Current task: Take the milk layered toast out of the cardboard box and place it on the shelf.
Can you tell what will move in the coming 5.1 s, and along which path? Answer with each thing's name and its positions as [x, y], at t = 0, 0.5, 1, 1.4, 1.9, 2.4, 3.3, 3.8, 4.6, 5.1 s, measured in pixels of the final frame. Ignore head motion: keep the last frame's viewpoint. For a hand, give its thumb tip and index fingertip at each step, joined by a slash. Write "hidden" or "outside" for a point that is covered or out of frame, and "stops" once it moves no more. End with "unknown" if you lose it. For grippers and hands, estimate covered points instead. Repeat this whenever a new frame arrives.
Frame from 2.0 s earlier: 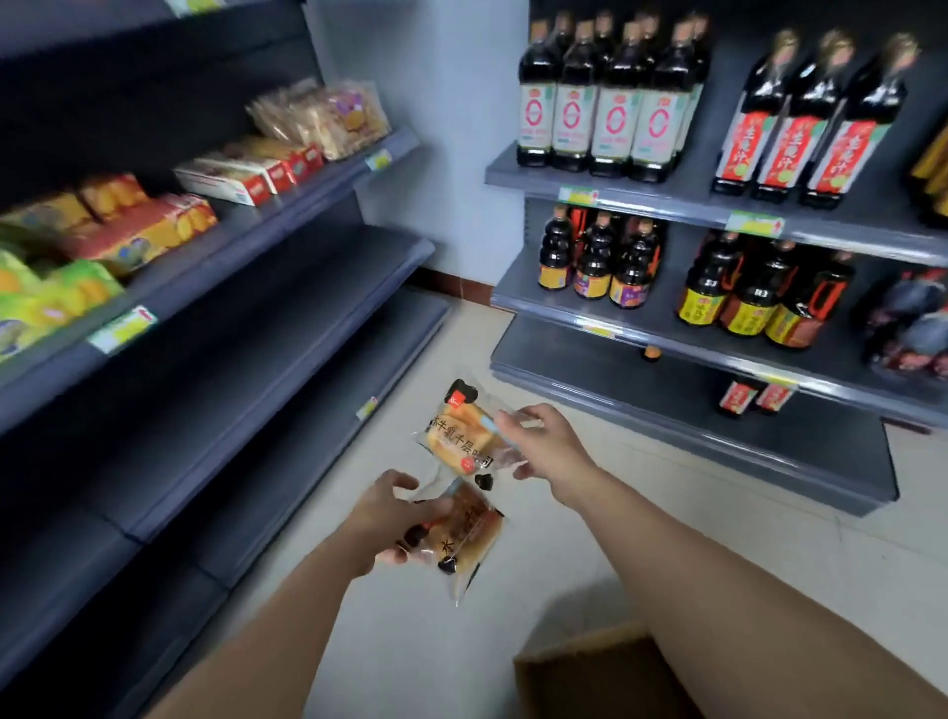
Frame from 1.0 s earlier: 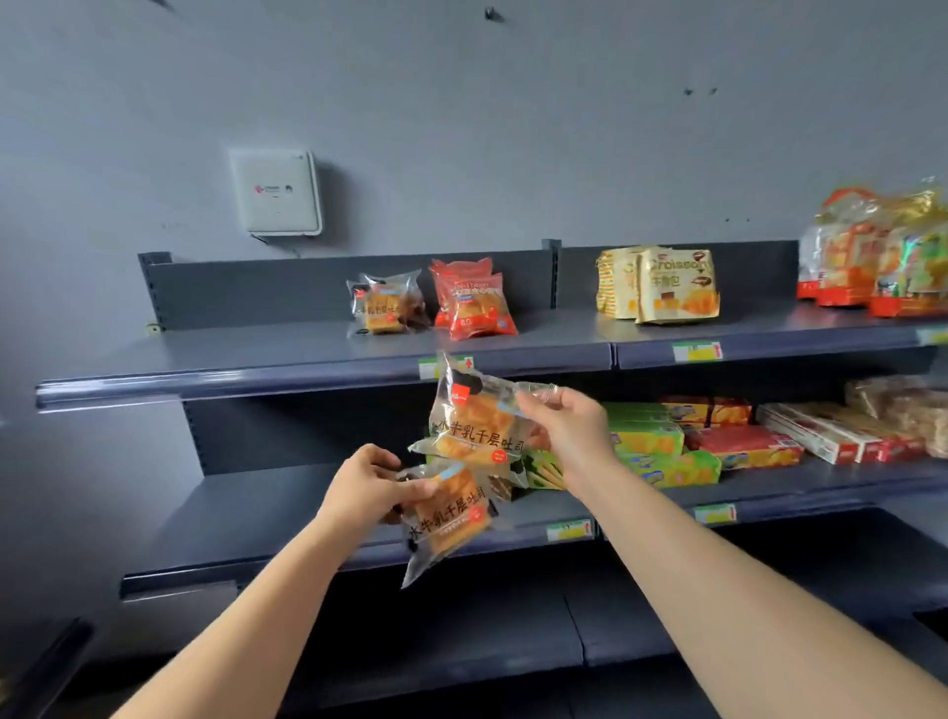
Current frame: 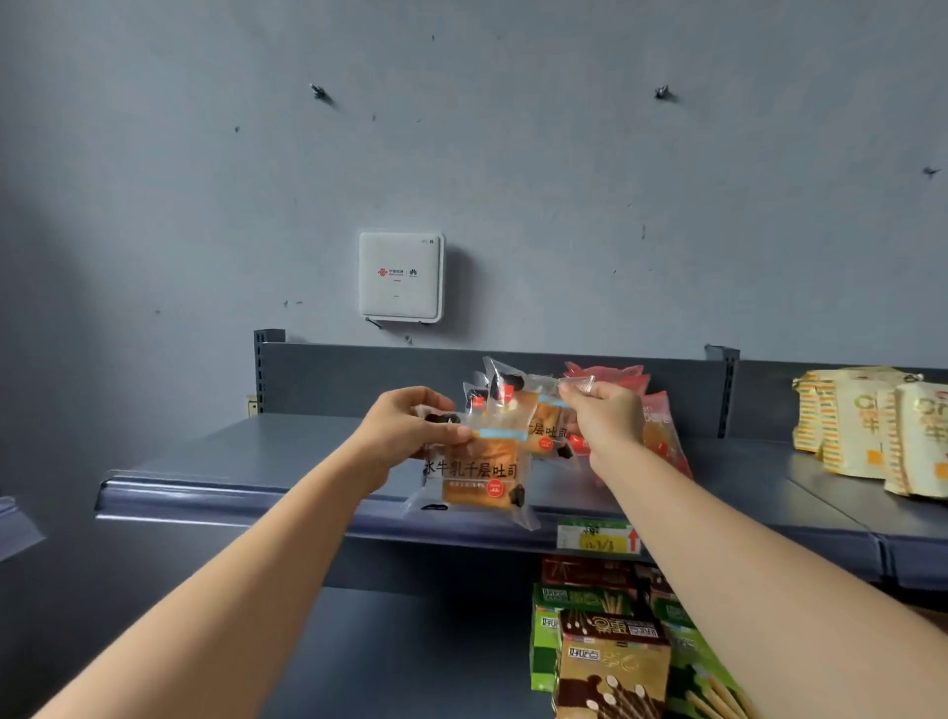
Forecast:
clear packet of milk layered toast: [478, 473] [488, 443] stops
clear packet of milk layered toast: [530, 415] [511, 410] [513, 417] [498, 404] stops
left hand: [471, 434]/[455, 415] [487, 418]/[473, 400] [481, 440]/[437, 396] [493, 475]/[497, 440] [424, 365]/[449, 405] [426, 365]/[473, 411] [441, 360]/[474, 403] [456, 358]/[498, 397] [437, 352]/[459, 401] [489, 469]/[500, 431]
right hand: [564, 381]/[568, 398] [543, 396]/[547, 404] [543, 395]/[550, 413] [495, 437]/[518, 416] [559, 372]/[534, 401] [565, 398]/[530, 406] [556, 375]/[529, 407] [542, 377]/[511, 404] [558, 351]/[518, 400] [549, 366]/[501, 397]

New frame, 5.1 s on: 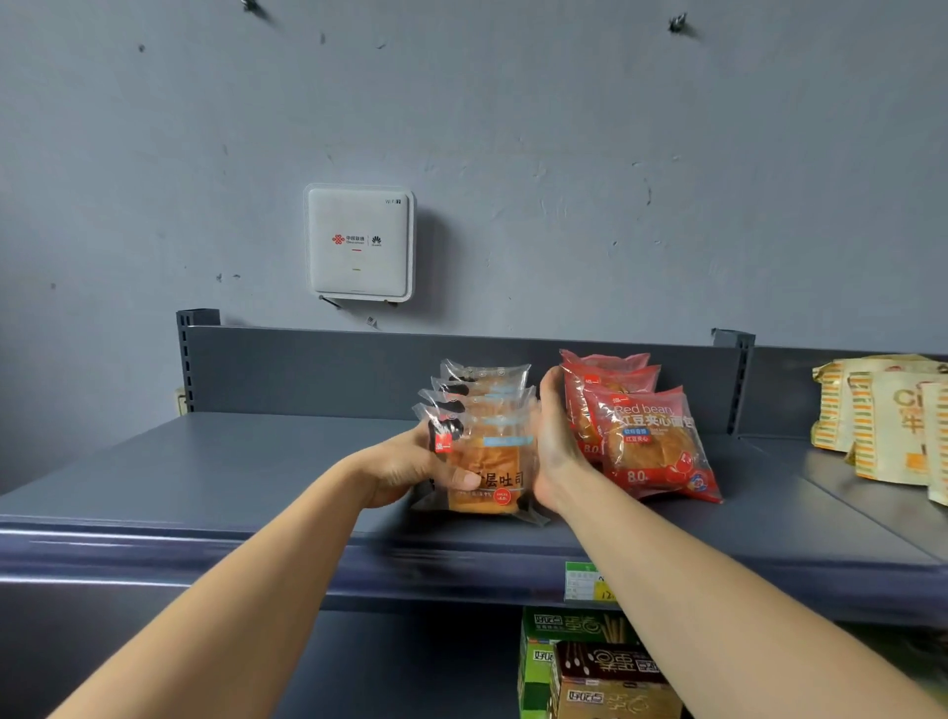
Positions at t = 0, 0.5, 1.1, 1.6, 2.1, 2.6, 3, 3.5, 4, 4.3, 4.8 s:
red packet of red bean bread: [656, 446] [656, 446] [656, 446] [641, 462] [639, 446] [619, 435] [610, 429] [627, 440] [626, 427] stops
left hand: [476, 497]/[488, 441] [469, 485]/[475, 430] [472, 459]/[450, 408] [535, 347]/[519, 314] [662, 463]/[617, 429] [633, 472]/[600, 432] [622, 478]/[603, 413] [668, 432]/[623, 393] [636, 460]/[614, 388] [626, 463]/[614, 383] [644, 475]/[620, 418]
right hand: [551, 361]/[488, 396] [481, 456]/[498, 396] [461, 446]/[503, 393] [599, 376]/[618, 369] [667, 431]/[690, 410] [650, 439]/[655, 415] [646, 445]/[654, 402] [672, 379]/[632, 394] [679, 348]/[654, 360] [671, 360]/[634, 375] [660, 421]/[620, 401]

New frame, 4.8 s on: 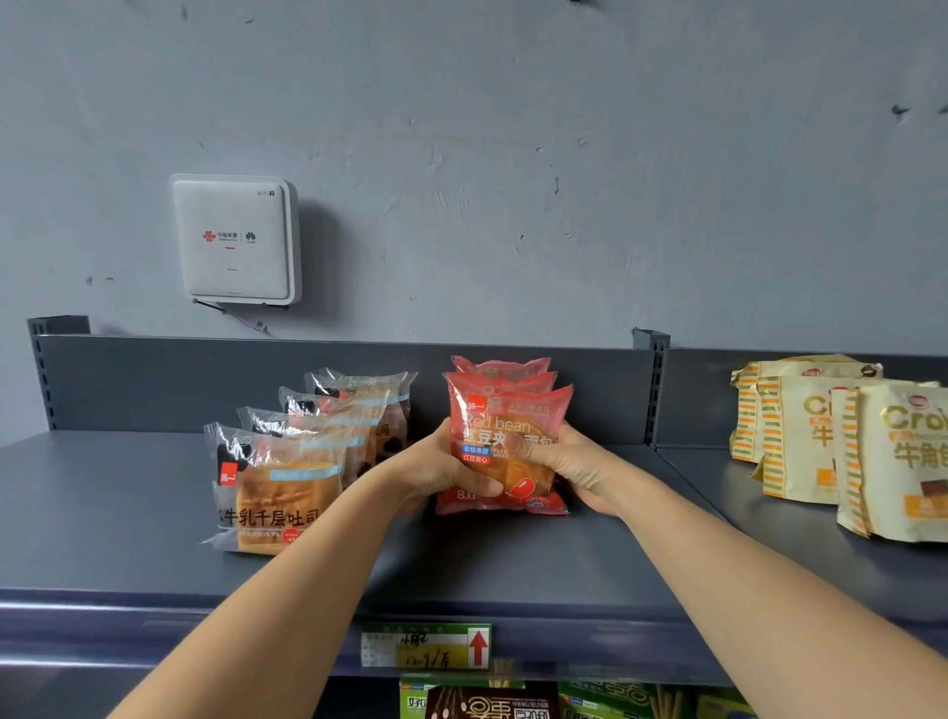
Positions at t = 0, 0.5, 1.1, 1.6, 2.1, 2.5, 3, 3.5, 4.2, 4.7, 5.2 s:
cream-colored croissant bag: [896, 463] [896, 463] [896, 463] [896, 463] [901, 459] [870, 458] [874, 455] [825, 458] [794, 456] [763, 439] [763, 439]
left hand: [503, 503]/[498, 434] [504, 362]/[492, 343] [710, 444]/[705, 431] [870, 497]/[817, 455] [929, 521]/[838, 431] [896, 524]/[851, 457] [924, 495]/[844, 424] [766, 366]/[812, 408] [755, 367]/[797, 406] [753, 354]/[757, 392] [866, 389]/[814, 379]
right hand: [502, 443]/[499, 414] [584, 396]/[589, 394] [814, 493]/[795, 465] outside outside outside/[942, 426] outside/[921, 416] outside/[867, 412] [917, 371]/[821, 404] outside/[910, 413] outside

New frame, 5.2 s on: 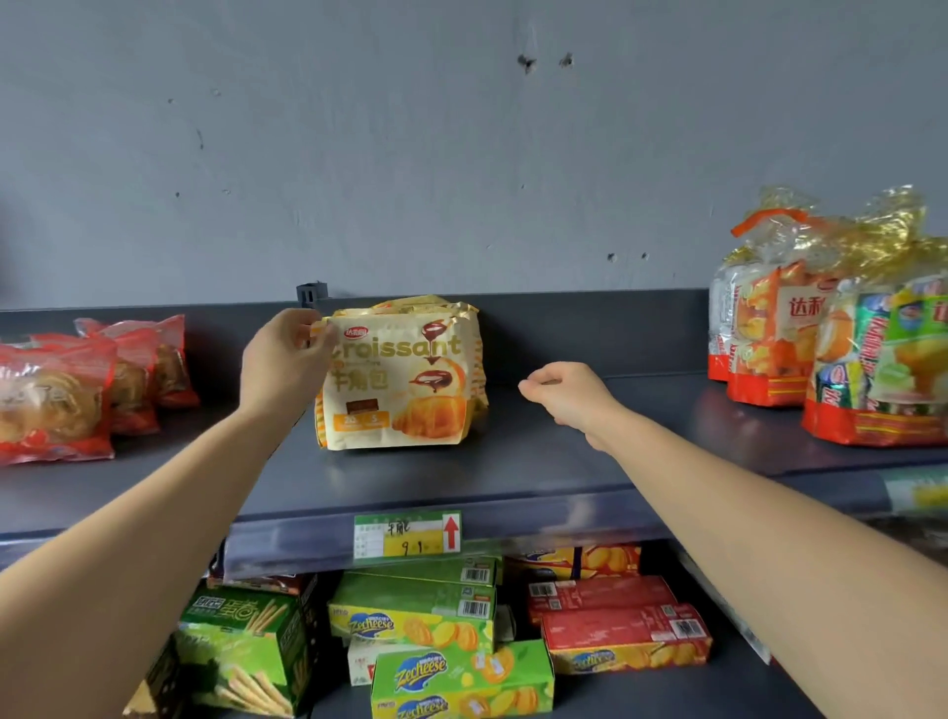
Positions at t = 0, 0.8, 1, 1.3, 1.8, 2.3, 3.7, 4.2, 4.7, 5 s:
gold-tied bag of snack pies: [886, 353] [886, 353] [886, 353] [886, 353] [886, 353] [885, 356] [807, 365] [813, 367] [812, 360] [825, 354]
left hand: [331, 321]/[320, 316] [492, 408]/[489, 386] [584, 415]/[574, 387] [714, 423]/[696, 400] [830, 424]/[799, 390] [901, 406]/[827, 368] [762, 324]/[750, 353] [719, 294]/[741, 323] [719, 297]/[745, 328] [734, 311]/[779, 351]
right hand: [523, 381]/[526, 378] [621, 437]/[620, 432] [713, 439]/[707, 426] [864, 454]/[855, 435] outside outside/[934, 378] [860, 306]/[864, 326] unknown

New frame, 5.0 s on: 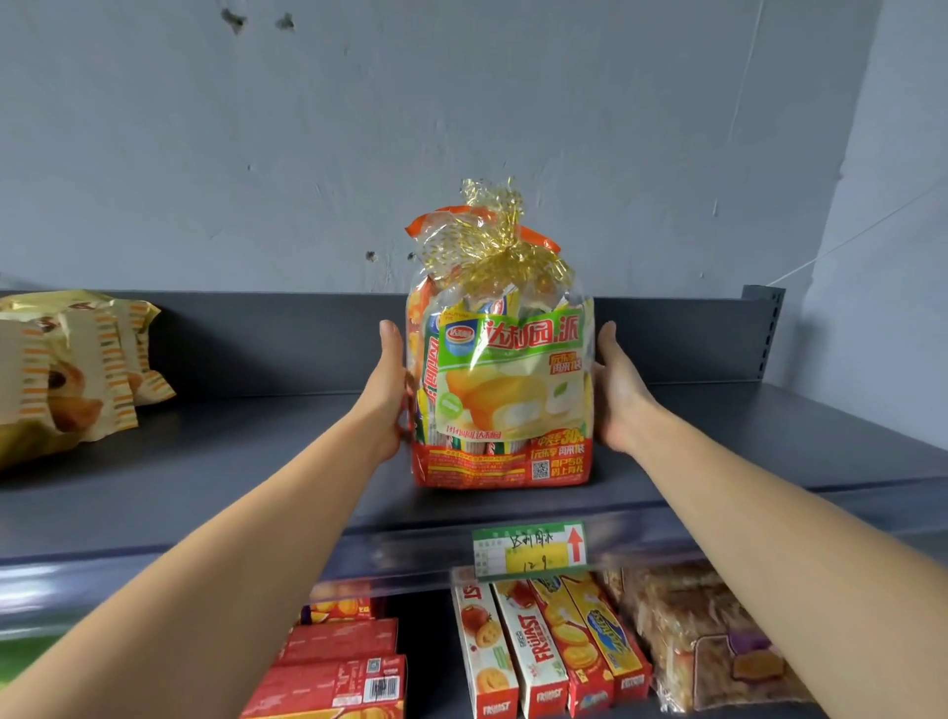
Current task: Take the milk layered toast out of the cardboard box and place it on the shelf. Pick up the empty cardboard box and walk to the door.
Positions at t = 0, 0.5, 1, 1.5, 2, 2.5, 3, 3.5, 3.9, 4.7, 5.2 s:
left hand: [393, 324]/[458, 371] [387, 331]/[462, 359] [392, 332]/[456, 363] [402, 371]/[411, 416] [388, 456]/[390, 443] [463, 629]/[476, 560] outside unknown
right hand: [609, 321]/[547, 352] [580, 326]/[519, 353] [588, 330]/[531, 358] [590, 372]/[574, 398] [564, 476]/[576, 455] outside/[695, 652] unknown

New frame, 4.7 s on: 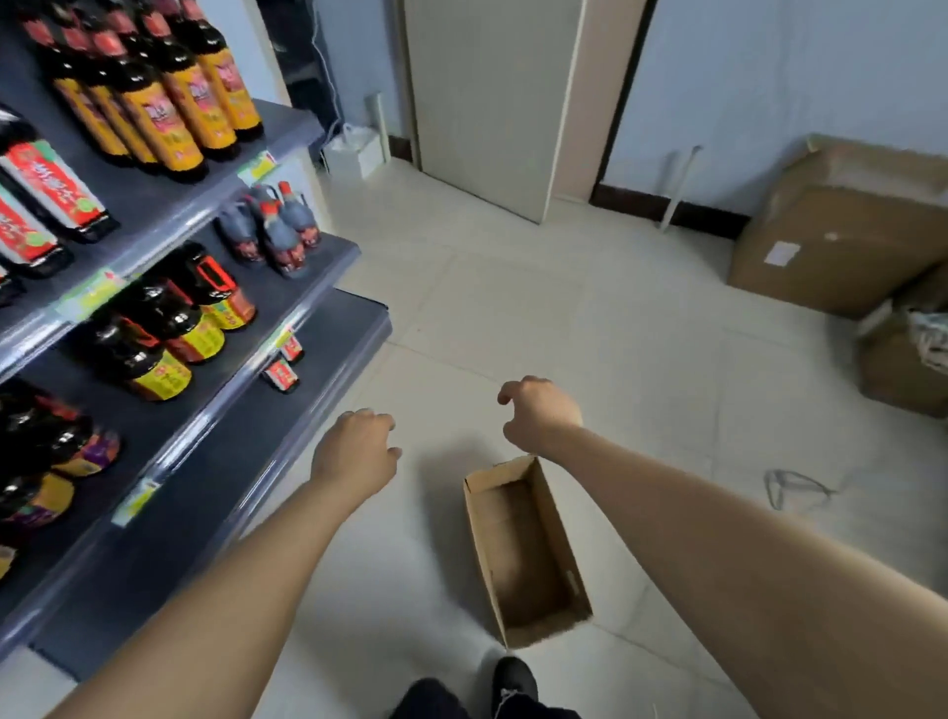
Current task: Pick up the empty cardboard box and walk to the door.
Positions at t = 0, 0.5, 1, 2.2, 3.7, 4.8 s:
open brown cardboard box: [524, 551] [524, 551] [539, 537] [562, 462] [680, 110] [664, 100]
left hand: [397, 440]/[387, 420] [513, 436]/[508, 429] [513, 490]/[513, 482] [488, 405]/[487, 394] [584, 73]/[583, 71] [613, 79]/[608, 86]
right hand: [526, 417]/[502, 393] [612, 490]/[611, 470] [587, 601]/[590, 596] [654, 526]/[663, 513] [803, 72]/[799, 66] [734, 63]/[726, 65]

